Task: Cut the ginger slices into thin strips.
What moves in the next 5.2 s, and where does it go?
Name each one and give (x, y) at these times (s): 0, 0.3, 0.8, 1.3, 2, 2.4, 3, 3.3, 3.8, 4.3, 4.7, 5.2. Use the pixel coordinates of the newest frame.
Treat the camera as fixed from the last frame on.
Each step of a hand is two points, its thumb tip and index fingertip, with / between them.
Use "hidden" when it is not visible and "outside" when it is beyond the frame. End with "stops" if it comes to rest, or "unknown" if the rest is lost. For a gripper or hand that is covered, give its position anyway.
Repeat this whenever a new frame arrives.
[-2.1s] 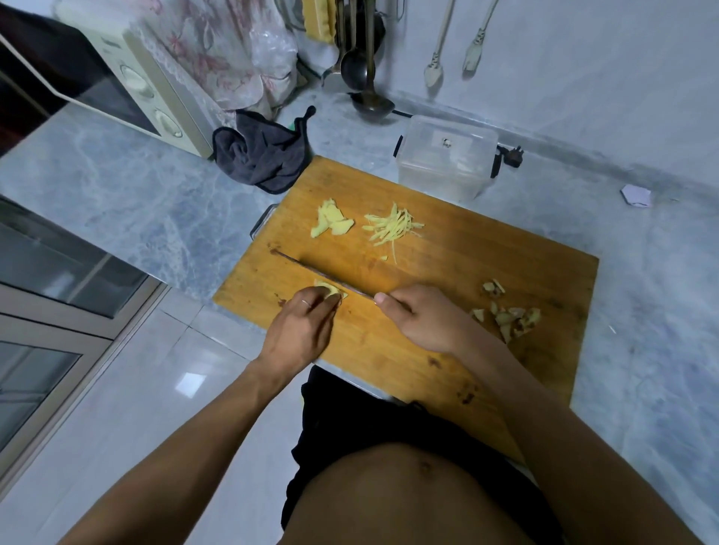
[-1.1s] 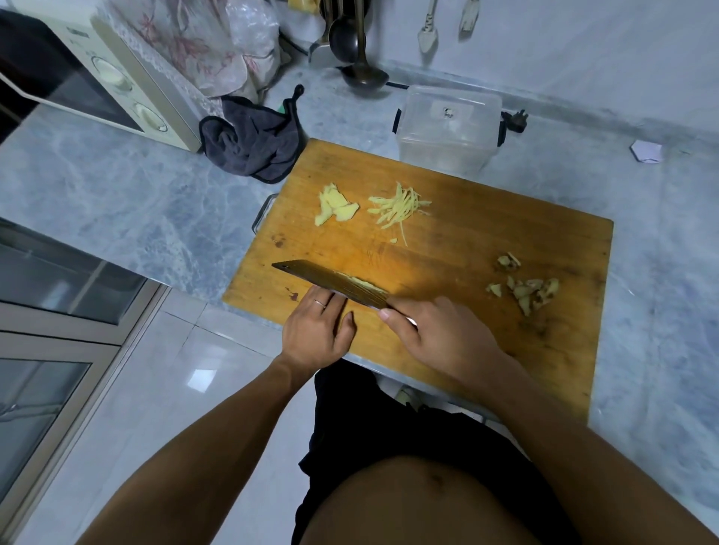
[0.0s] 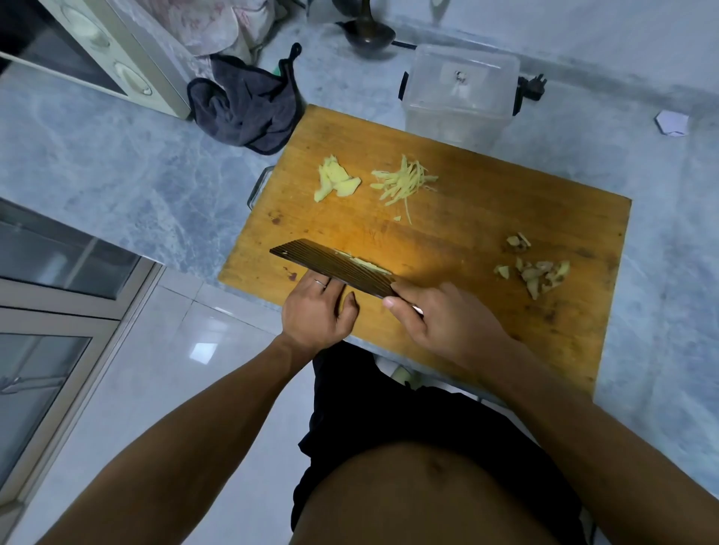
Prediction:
dark-bladed kitchen knife: (343, 270) (337, 270) (342, 266) (331, 264) (335, 266) (326, 263) (327, 264) (320, 263) (319, 263) (314, 261) stops
small bunch of ginger pieces: (361, 264) (358, 262) (360, 263) (351, 257) (352, 259) (346, 255) (349, 259) (343, 256) stops
right hand: (385, 299)/(384, 283) (379, 297)/(379, 284) (385, 293)/(398, 308) (373, 290)/(376, 284) (378, 290)/(396, 308) (367, 287)/(376, 292) (370, 286)/(383, 299) (362, 286)/(370, 285) (364, 284)/(376, 299) (357, 281)/(362, 285) (360, 285)/(368, 293) (354, 281)/(364, 289)

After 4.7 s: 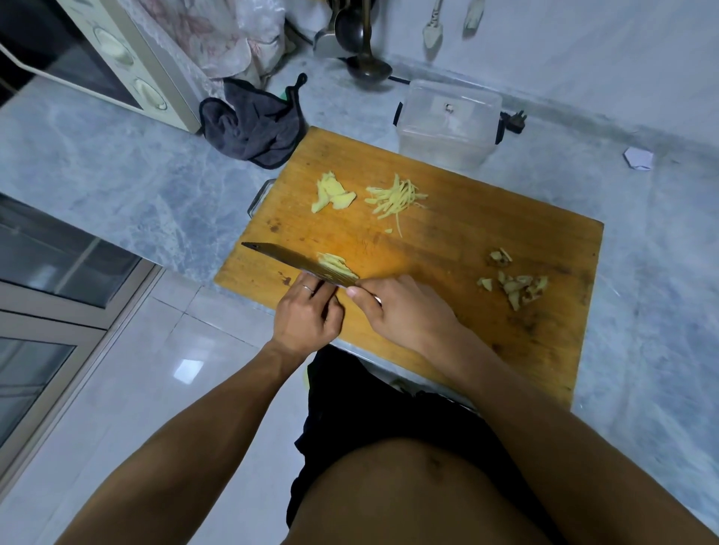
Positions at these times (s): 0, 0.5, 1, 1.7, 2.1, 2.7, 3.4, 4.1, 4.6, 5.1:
right hand: (351, 285)/(358, 296) (345, 282)/(354, 292) (346, 286)/(356, 297) (344, 283)/(358, 298) (342, 283)/(349, 290) (347, 286)/(361, 305) (349, 289)/(368, 309) (352, 284)/(377, 312) (351, 291)/(369, 309) (353, 286)/(378, 313)

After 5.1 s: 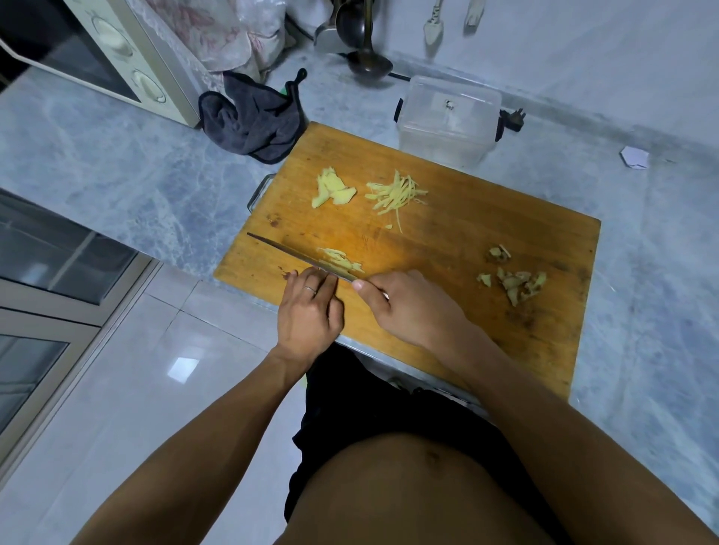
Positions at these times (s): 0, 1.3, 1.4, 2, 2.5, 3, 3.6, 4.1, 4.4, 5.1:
right hand: (355, 279)/(380, 306) (362, 280)/(379, 305) (360, 276)/(379, 303) (360, 281)/(372, 300) (363, 277)/(386, 305) (356, 282)/(375, 304) (366, 278)/(390, 307) (365, 283)/(376, 305) (363, 279)/(386, 306) (352, 275)/(364, 297)

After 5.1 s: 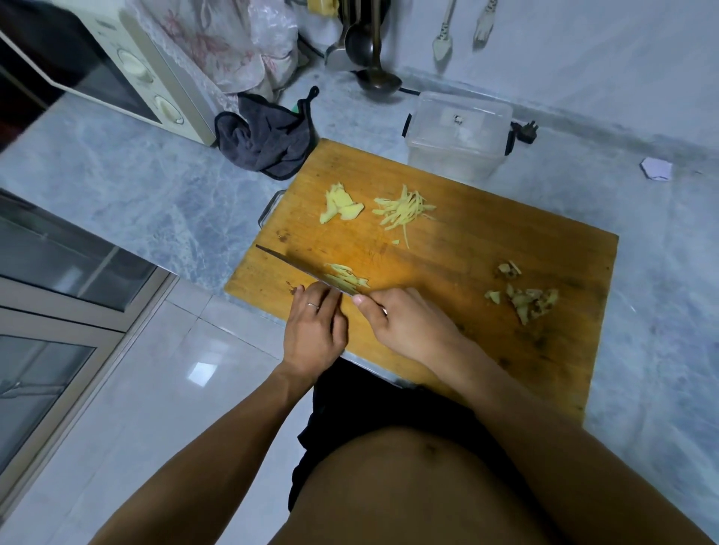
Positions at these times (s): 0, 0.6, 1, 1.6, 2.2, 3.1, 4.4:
dark-bladed kitchen knife: (316, 275) (322, 268) (323, 269) (325, 270) (321, 267) (332, 269) (406, 263)
left hand: (334, 308)/(337, 292) (341, 306)/(336, 289) (337, 304)/(337, 289) (335, 304)/(337, 289) (336, 302)/(336, 288) (331, 305)/(336, 290) (320, 249)/(323, 246)
right hand: (355, 293)/(368, 315) (363, 282)/(398, 306) (364, 284)/(398, 310) (365, 282)/(398, 309) (362, 286)/(388, 314) (373, 280)/(406, 304) (428, 294)/(439, 269)

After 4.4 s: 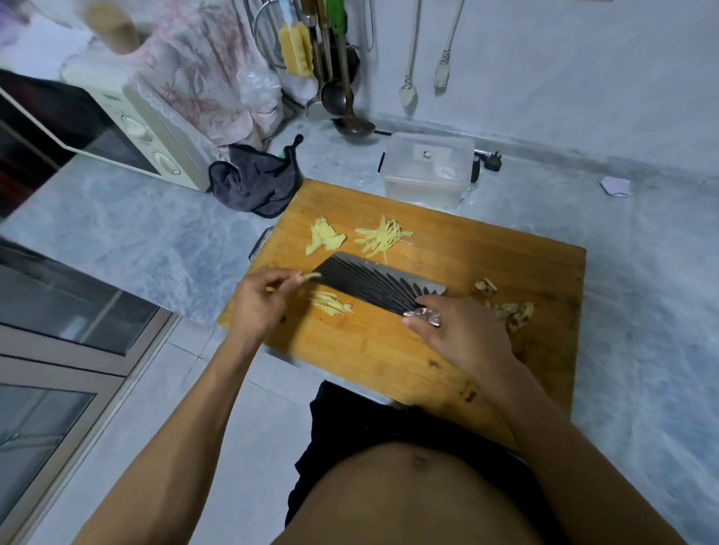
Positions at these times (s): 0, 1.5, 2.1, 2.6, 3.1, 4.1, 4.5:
dark-bladed kitchen knife: (382, 285) (430, 227) (407, 231) (394, 223) (389, 230) (386, 238) (371, 253)
small bunch of ginger pieces: (329, 302) (384, 249) (377, 249) stops
pale yellow ginger slice: (335, 242) hidden hidden (335, 236) (327, 291) (336, 303) (336, 303)
pale yellow ginger slice: hidden hidden hidden hidden (327, 229) (322, 273) (328, 297)
left hand: (302, 277)/(304, 274) (362, 237)/(371, 236) (334, 255)/(350, 241) (330, 240)/(324, 228) (328, 293)/(329, 289) (318, 280)/(319, 280) (338, 312)/(333, 315)
right hand: (403, 312)/(414, 289) (458, 256)/(458, 266) (441, 263)/(437, 275) (428, 253)/(423, 276) (421, 259)/(415, 270) (419, 266)/(416, 289) (406, 283)/(405, 305)

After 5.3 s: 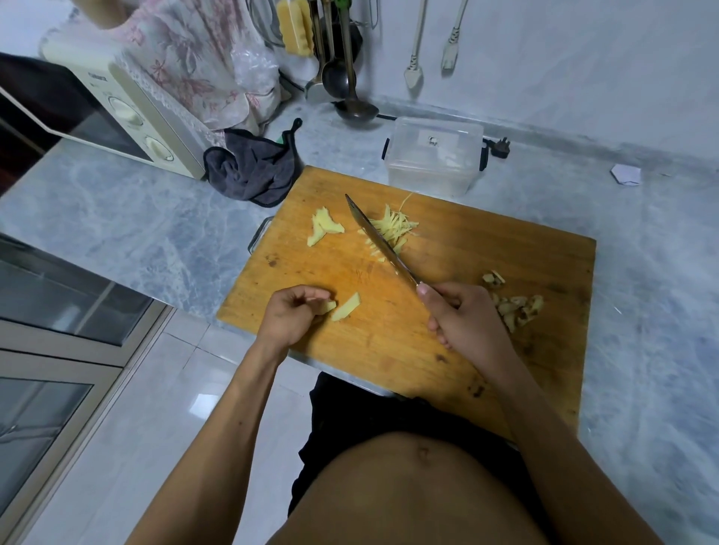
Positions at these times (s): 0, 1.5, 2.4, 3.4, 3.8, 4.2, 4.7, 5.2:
dark-bladed kitchen knife: (386, 248) (371, 263) (329, 288) (333, 289) (334, 293) (332, 296) (309, 296) (311, 299)
pale yellow ginger slice: (346, 307) hidden (325, 303) (334, 300) (329, 300) (332, 303) hidden hidden
left hand: (323, 304)/(330, 296) (320, 296)/(311, 288) (313, 309)/(313, 300) (324, 322)/(334, 304) (324, 325)/(331, 311) (323, 322)/(328, 304) (325, 326)/(329, 315) (323, 327)/(328, 318)
right hand: (421, 282)/(416, 292) (410, 294)/(407, 312) (373, 301)/(404, 326) (373, 303)/(402, 331) (372, 315)/(404, 342) (370, 318)/(401, 346) (344, 324)/(353, 327) (341, 329)/(354, 331)

